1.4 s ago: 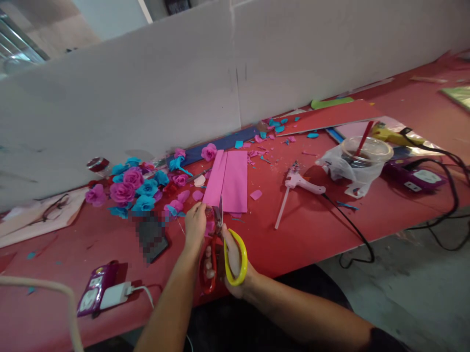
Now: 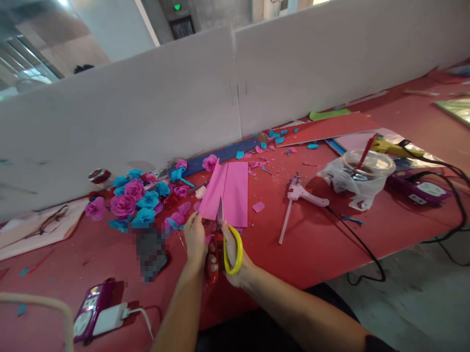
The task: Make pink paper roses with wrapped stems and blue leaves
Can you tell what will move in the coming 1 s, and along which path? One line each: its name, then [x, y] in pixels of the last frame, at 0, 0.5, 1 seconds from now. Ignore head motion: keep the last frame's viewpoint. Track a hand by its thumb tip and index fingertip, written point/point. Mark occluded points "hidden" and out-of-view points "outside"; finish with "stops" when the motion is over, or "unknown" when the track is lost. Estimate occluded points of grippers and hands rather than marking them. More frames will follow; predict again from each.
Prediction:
right hand: [228, 220]/[214, 247] [227, 217]/[214, 234] [225, 216]/[214, 239]

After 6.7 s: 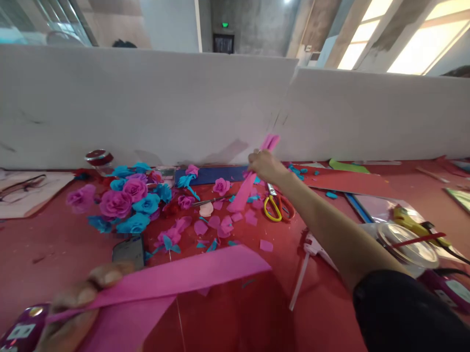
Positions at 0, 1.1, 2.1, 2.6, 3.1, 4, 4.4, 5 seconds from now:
pink crepe paper sheet: [253, 176] [262, 183] stops
long pink crepe paper strip: hidden [247, 276] [239, 338] outside outside outside outside outside
right hand: [251, 171]/[249, 176] [262, 214]/[258, 213] [246, 255]/[245, 249] [247, 258]/[245, 254] [246, 258]/[245, 258] [247, 248]/[244, 249] [238, 270]/[236, 250] [228, 305]/[230, 301]

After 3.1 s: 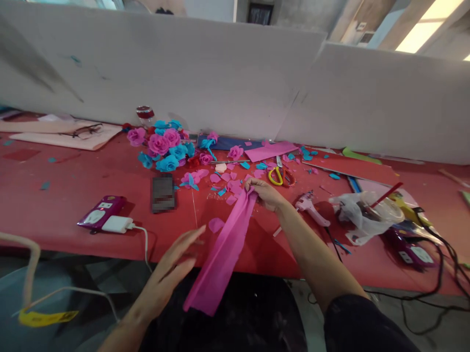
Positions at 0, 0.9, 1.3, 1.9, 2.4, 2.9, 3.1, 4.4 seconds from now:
long pink crepe paper strip: [224, 250] [226, 246] [225, 244] [237, 240] [241, 242] [238, 240] [237, 241] [200, 262]
left hand: [199, 253]/[202, 230] [246, 210]/[245, 215] [243, 208]/[241, 209] [233, 205]/[234, 205] [235, 207]/[233, 203] [236, 209]/[234, 203] [237, 211]/[233, 204] [209, 213]/[206, 217]
right hand: [248, 191]/[248, 190] [250, 183]/[248, 184] [242, 191]/[242, 184] [232, 211]/[233, 211] [236, 212]/[239, 205] [238, 203]/[242, 194] [239, 204]/[240, 196] [313, 218]/[316, 206]

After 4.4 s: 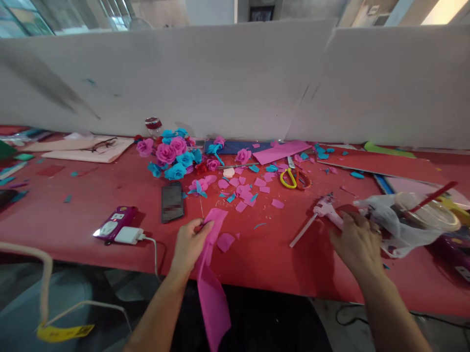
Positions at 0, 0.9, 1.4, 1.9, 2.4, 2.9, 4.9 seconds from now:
long pink crepe paper strip: [209, 279] [243, 276] [246, 283] [248, 287] [249, 291] [248, 292] [247, 297]
pink hot glue gun: [327, 210] [331, 208] [302, 222] [289, 224] [278, 227] [280, 221] [357, 200]
left hand: [217, 224]/[214, 228] [254, 223]/[256, 216] [253, 226]/[257, 222] [255, 240]/[258, 232] [254, 246]/[257, 235] stops
right hand: [335, 226]/[338, 212] [337, 221]/[339, 207] [295, 228]/[292, 236] unknown

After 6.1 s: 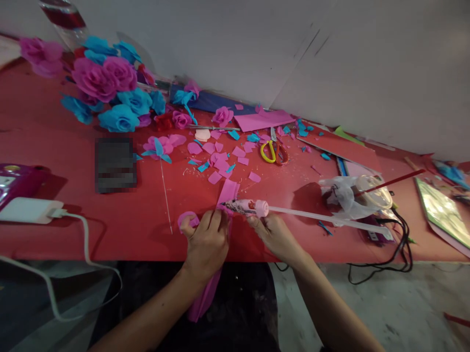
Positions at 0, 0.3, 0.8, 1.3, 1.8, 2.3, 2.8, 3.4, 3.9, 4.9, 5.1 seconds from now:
long pink crepe paper strip: [214, 274] [214, 273] [215, 268] [216, 268] [216, 268] [216, 268] [216, 268] [215, 269] [215, 271] [221, 251] [224, 242]
pink hot glue gun: [252, 208] [255, 204] [263, 191] [274, 187] [266, 189] [263, 194] [263, 194] [259, 200] [287, 181] [300, 189] [300, 189]
left hand: [222, 225]/[230, 215] [222, 225]/[230, 213] [224, 223]/[231, 214] [224, 222]/[229, 212] [226, 223]/[231, 213] [224, 223]/[230, 214] [225, 223]/[231, 213] [224, 223]/[231, 214] [226, 223]/[230, 215] [231, 183]/[231, 172] [227, 177]/[222, 166]
right hand: [249, 216]/[241, 218] [250, 214]/[245, 219] [258, 199]/[262, 212] [266, 195]/[264, 207] [260, 196]/[260, 206] [258, 201]/[259, 212] [260, 199]/[256, 205] [258, 203]/[251, 203] [298, 194]/[292, 182] [237, 219]/[237, 206] [224, 199]/[228, 189]

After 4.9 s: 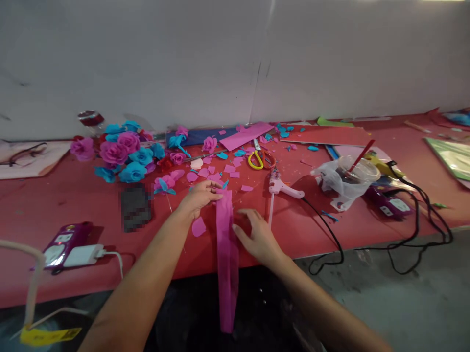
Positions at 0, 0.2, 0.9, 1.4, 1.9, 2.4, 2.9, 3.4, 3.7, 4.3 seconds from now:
long pink crepe paper strip: [227, 257] [226, 247] [214, 239] [208, 238] [213, 240] [212, 239] [215, 234] [214, 237] stops
pink hot glue gun: [280, 186] [280, 186] [267, 184] [271, 185] stops
pink paper rose on a wire stem: [164, 184] [164, 184] [164, 184] [164, 184] [163, 185] [182, 169] [195, 168] [194, 170] [196, 169] [198, 169]
left hand: [223, 196]/[222, 188] [215, 193]/[211, 185] [179, 195]/[173, 189] [171, 194]/[167, 189] [172, 207]/[168, 210] [175, 203]/[176, 204] [183, 205]/[184, 195] [181, 205]/[180, 196] [183, 207]/[182, 197] [184, 208]/[186, 197]
right hand: [234, 225]/[233, 214] [218, 211]/[222, 202] [254, 176]/[259, 181] [177, 218]/[182, 204] [191, 212]/[193, 208] [191, 210]/[193, 206] [198, 209]/[196, 200] [194, 208]/[191, 199] [190, 190]/[191, 190] [190, 191]/[188, 189]

